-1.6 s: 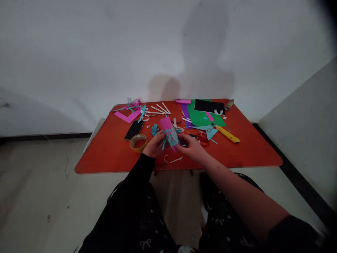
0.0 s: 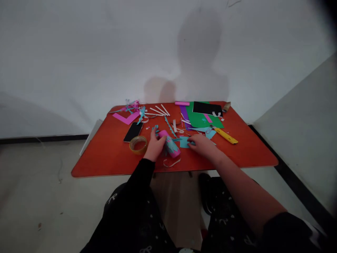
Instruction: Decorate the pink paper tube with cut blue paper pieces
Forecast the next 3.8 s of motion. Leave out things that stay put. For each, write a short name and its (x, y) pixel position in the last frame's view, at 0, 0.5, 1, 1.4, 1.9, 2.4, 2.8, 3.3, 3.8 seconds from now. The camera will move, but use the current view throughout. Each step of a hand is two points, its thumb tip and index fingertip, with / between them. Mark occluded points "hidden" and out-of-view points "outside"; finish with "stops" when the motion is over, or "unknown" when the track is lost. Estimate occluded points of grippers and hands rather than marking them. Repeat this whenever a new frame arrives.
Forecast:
blue fan-shaped paper cutout: (156, 129) (156, 129) (157, 131) (154, 121) (175, 126) (168, 131) (152, 130) (165, 138) (167, 136)
left hand: (167, 136)/(157, 127) (161, 144)/(162, 139) (161, 143)/(157, 140) (160, 144)/(155, 132) (173, 153)/(172, 138) (160, 138)/(163, 136) (149, 133)/(152, 134) (159, 139)/(160, 140) (161, 138)/(158, 131)
right hand: (190, 143)/(188, 143) (190, 137)/(186, 138) (193, 138)/(189, 139) (190, 137)/(185, 137) (175, 128)/(173, 129) (164, 135)/(165, 139) (174, 128)/(179, 135) (209, 120)/(205, 129) (237, 118)/(227, 130)

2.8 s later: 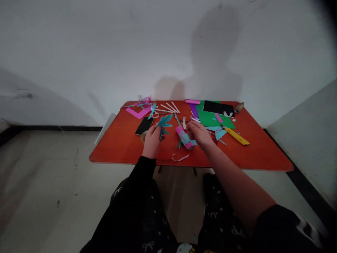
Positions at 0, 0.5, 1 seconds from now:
blue fan-shaped paper cutout: (164, 124) (174, 133) (177, 132)
left hand: (161, 126)/(163, 128) (169, 134)/(169, 135) (171, 133)/(168, 126)
right hand: (186, 123)/(189, 130) (222, 116)/(216, 126) (252, 116)/(240, 128)

